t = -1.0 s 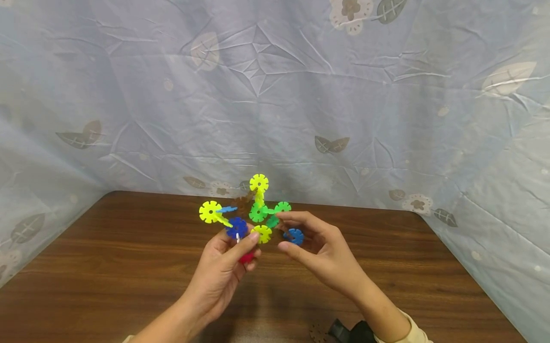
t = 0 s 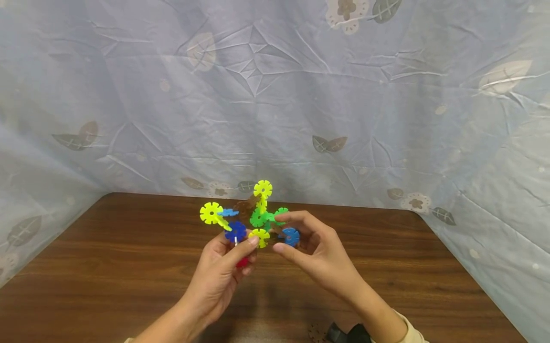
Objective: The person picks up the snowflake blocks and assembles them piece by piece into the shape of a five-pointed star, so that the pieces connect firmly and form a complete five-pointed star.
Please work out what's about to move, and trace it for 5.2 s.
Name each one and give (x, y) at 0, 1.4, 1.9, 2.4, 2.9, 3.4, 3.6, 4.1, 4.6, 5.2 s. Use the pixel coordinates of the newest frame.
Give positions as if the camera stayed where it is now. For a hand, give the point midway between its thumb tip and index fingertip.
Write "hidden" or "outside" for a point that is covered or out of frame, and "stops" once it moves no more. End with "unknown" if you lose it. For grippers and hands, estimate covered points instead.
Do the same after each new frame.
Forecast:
multicolored snowflake block star assembly: (251, 220) (247, 218) (245, 216) (242, 213) (245, 211) (246, 212) (249, 212) (254, 216) (251, 213) (251, 212)
left hand: (255, 238) (251, 231) (242, 220) (240, 221) (257, 234) (262, 239) (263, 239) (266, 242) (264, 237) (263, 237)
right hand: (274, 233) (287, 237) (278, 239) (269, 243) (265, 248) (263, 251) (262, 253) (265, 260) (296, 317) (314, 333)

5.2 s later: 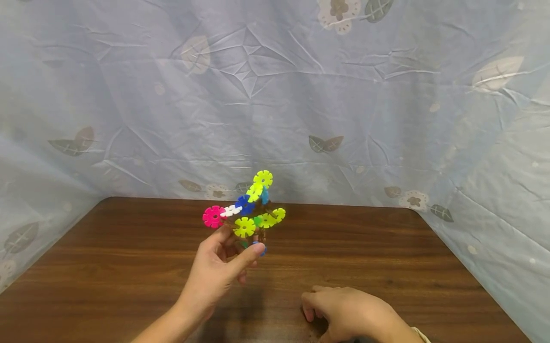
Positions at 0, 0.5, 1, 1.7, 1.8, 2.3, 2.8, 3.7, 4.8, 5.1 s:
brown snowflake block: (315, 333) (313, 324) (291, 246) (275, 231) (274, 231) (271, 234) (271, 229) (259, 221) stops
right hand: (314, 333) (312, 320) (293, 244) (278, 229) (277, 229) (273, 232) (282, 222) (266, 232) (276, 229) (278, 230)

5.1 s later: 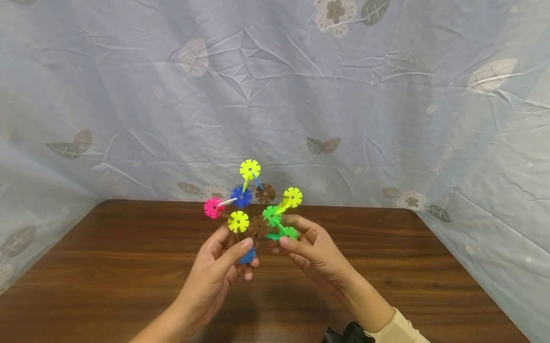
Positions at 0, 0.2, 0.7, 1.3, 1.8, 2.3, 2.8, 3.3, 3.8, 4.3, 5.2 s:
brown snowflake block: (258, 226) (255, 230) (253, 235) (254, 238) stops
right hand: (276, 231) (274, 234) (274, 233) (275, 235) (274, 235) (273, 239) (274, 241) (272, 240) stops

